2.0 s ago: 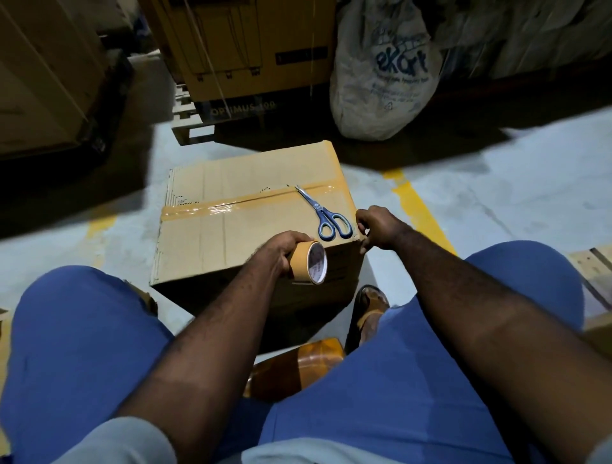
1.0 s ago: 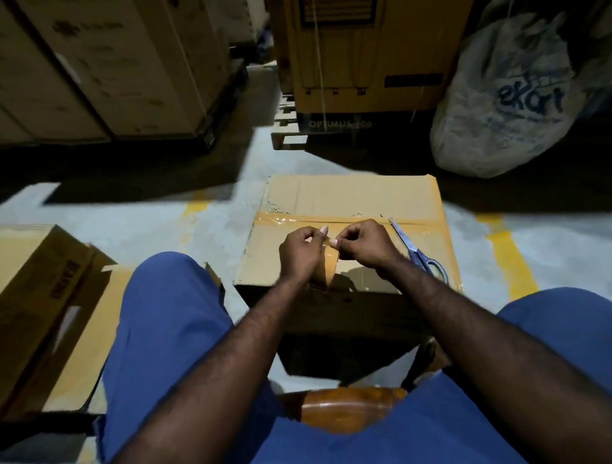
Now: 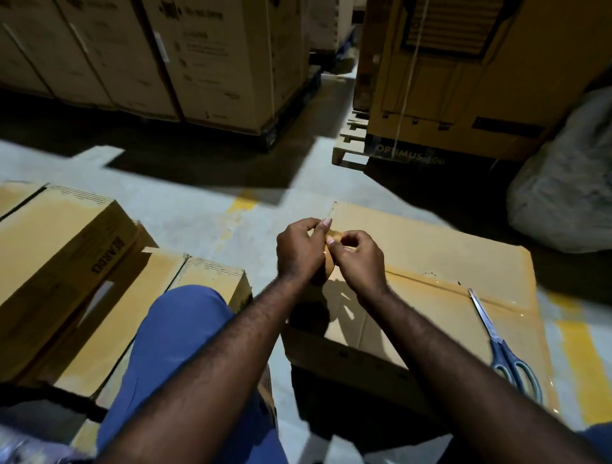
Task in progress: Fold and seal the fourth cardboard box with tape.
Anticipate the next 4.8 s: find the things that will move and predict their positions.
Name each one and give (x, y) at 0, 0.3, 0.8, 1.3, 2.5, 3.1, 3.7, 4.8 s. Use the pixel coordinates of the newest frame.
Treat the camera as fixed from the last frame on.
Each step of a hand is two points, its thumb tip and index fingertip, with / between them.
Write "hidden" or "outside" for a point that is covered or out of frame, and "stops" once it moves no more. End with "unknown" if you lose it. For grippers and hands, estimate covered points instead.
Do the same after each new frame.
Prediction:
brown packing tape roll: (325, 262) (315, 236) (321, 216) (314, 238) (315, 254) (312, 261) (303, 270) (291, 298)
left hand: (325, 217)/(324, 225) (316, 197)/(317, 208) (322, 199)/(314, 198) (313, 204)/(317, 208) (318, 221)/(318, 231) (307, 226)/(313, 220) (295, 247)/(293, 248) (296, 262)/(283, 287)
right hand: (327, 238)/(344, 234) (314, 212)/(317, 219) (324, 193)/(325, 194) (331, 187)/(336, 187) (339, 193)/(338, 191) (335, 227)/(326, 212) (334, 235)/(324, 213) (325, 254)/(315, 234)

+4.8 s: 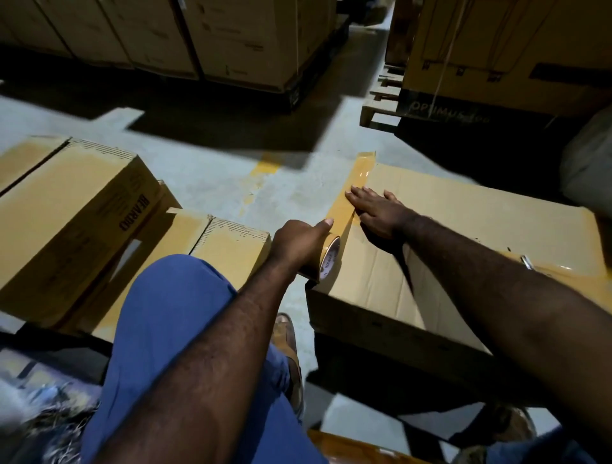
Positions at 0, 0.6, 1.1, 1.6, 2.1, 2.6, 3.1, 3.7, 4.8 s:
brown packing tape roll: (323, 257) (318, 269) (302, 300) (299, 318) (301, 325) hidden hidden (306, 315) (306, 315)
left hand: (330, 217)/(316, 244) (323, 228)/(307, 257) (318, 258)/(295, 260) (313, 266)/(287, 278) (313, 274)/(288, 292) (336, 252)/(343, 230) (347, 213)/(344, 208) (364, 164)/(362, 170) (328, 254)/(323, 248)
right hand: (360, 213)/(348, 192) (340, 239)/(331, 212) (340, 240)/(330, 212) (341, 241)/(330, 212) (340, 241)/(329, 213) (346, 238)/(340, 232) (353, 213)/(343, 206) (364, 168)/(358, 163) (331, 242)/(320, 229)

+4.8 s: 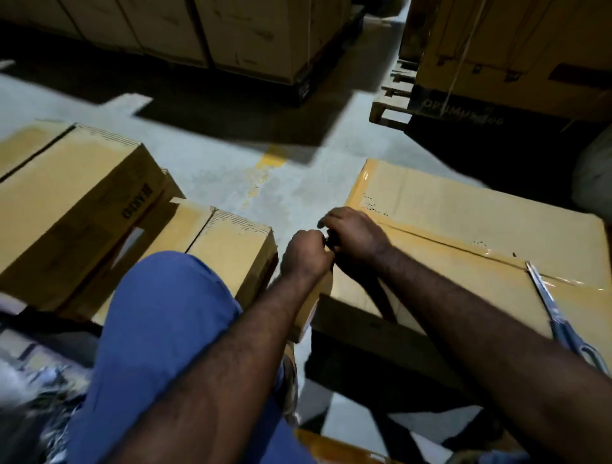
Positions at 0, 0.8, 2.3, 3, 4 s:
brown packing tape roll: (306, 316) (299, 329) (299, 326) (307, 330) (297, 329)
blue-handled scissors: (560, 323) (560, 323) (545, 318) (403, 247) (316, 239)
left hand: (329, 253)/(324, 247) (305, 277)/(299, 280) (512, 348)/(495, 337) (323, 273)/(319, 261) (301, 299)/(293, 305)
right hand: (333, 241)/(323, 228) (311, 270)/(307, 267) (585, 356)/(588, 349) (412, 283)/(412, 254) (313, 267)/(323, 256)

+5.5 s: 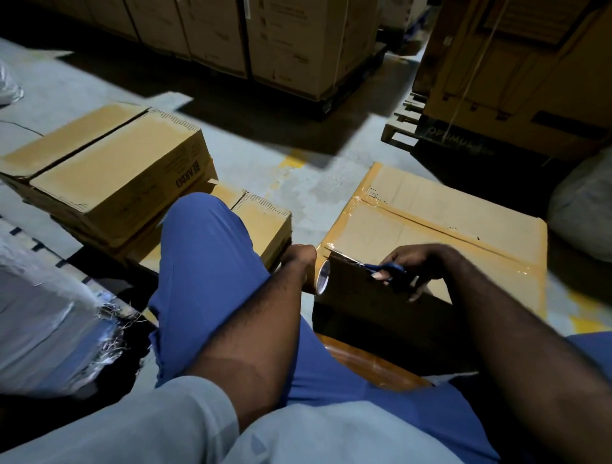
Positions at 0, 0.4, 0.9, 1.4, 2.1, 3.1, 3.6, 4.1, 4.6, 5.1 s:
brown packing tape roll: (318, 274) (318, 274) (317, 276) (314, 282) (308, 239) (298, 229) (298, 231) (300, 232) (312, 224) (333, 228)
blue-handled scissors: (373, 268) (355, 256) (355, 259) (355, 262) (369, 230) (376, 233) stops
left hand: (314, 252)/(314, 248) (315, 255)/(315, 259) (315, 256)/(317, 262) (311, 261)/(313, 265) (297, 220)/(303, 222) (285, 218)/(288, 212) (281, 220)/(286, 213) (283, 221)/(289, 214) (301, 203)/(306, 204) (340, 220)/(340, 216)
right hand: (380, 280)/(380, 283) (359, 266)/(364, 269) (360, 269)/(364, 272) (359, 276)/(361, 273) (379, 252)/(387, 241) (327, 249)/(318, 240) (321, 249)/(330, 229) (331, 254)/(320, 240) (338, 223)/(334, 216) (344, 224)/(337, 212)

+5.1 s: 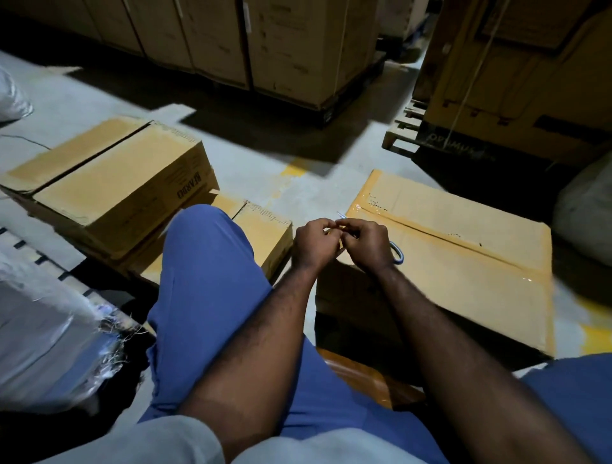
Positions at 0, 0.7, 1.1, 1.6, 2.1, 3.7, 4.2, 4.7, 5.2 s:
brown packing tape roll: (331, 239) (341, 241) (336, 246) (417, 229) outside hidden hidden hidden hidden
blue-handled scissors: (387, 248) (387, 248) (369, 237) (455, 221) outside outside hidden hidden hidden
left hand: (338, 230)/(339, 227) (341, 233)/(342, 230) (332, 215)/(326, 210) (428, 211)/(409, 219) outside unknown
right hand: (343, 234)/(335, 223) (347, 236)/(350, 227) (369, 252)/(377, 244) (445, 220)/(445, 230) outside unknown

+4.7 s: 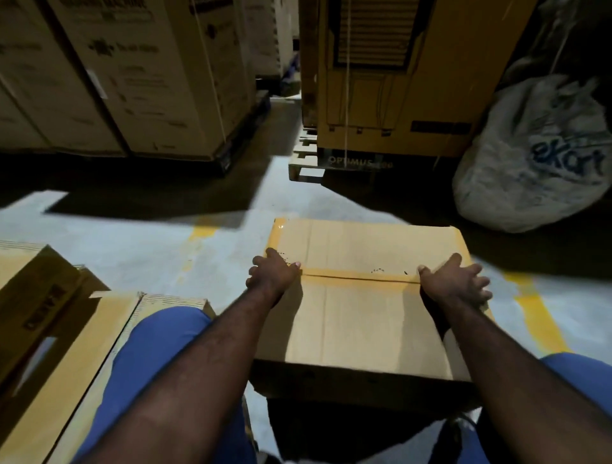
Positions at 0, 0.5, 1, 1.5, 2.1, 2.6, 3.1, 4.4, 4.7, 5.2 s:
AGARO cardboard box: (368, 306) (368, 306) (368, 306) (368, 306) (368, 306) (368, 306) (368, 306) (368, 306) (368, 306) (352, 333)
left hand: (299, 264)/(272, 259) (303, 239)/(266, 233) (266, 237)/(258, 261) (254, 254)/(258, 266) (272, 281)/(257, 297) (262, 246)/(256, 267) (238, 277)/(260, 297) (217, 287)/(224, 308) (227, 297)/(221, 309) (344, 348)/(313, 355)
right hand: (420, 269)/(450, 267) (438, 250)/(479, 264) (451, 262)/(459, 273) (487, 257)/(478, 271) (467, 294)/(478, 315) (470, 259)/(469, 279) (496, 292)/(464, 307) (396, 260)/(398, 260) (382, 252)/(391, 217) (387, 285)/(388, 272)

